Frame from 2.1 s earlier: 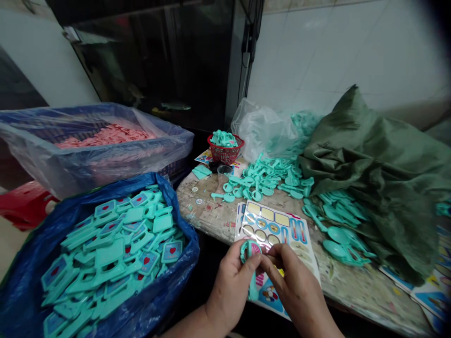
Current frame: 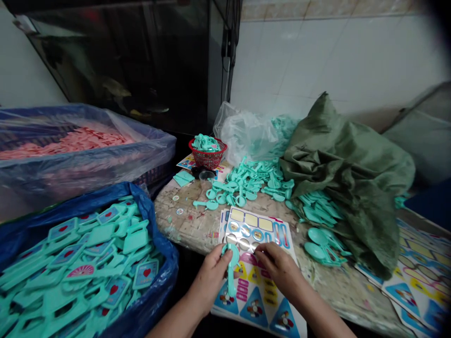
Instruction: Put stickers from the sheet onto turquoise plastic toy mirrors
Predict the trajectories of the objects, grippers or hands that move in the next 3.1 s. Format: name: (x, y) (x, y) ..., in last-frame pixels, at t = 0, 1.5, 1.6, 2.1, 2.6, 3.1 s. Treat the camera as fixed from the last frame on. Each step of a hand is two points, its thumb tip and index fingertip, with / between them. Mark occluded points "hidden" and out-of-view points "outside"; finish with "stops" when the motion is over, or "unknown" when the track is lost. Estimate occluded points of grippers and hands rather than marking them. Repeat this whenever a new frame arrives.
turquoise plastic toy with handle: (232, 266) (231, 266) (231, 265) (253, 292) (255, 298) (254, 299)
pink fan-shaped sticker: (258, 258) (263, 256) (262, 262) (255, 271) (254, 274) (253, 275)
left hand: (234, 248)/(237, 247) (232, 248)/(235, 249) (231, 248)/(236, 248) (245, 271)/(251, 255) (249, 280)/(255, 262) (249, 281)/(256, 262)
right hand: (259, 249)/(256, 253) (265, 254)/(273, 263) (267, 258)/(273, 269) (263, 270)/(268, 282) (263, 275)/(270, 285) (261, 276)/(268, 285)

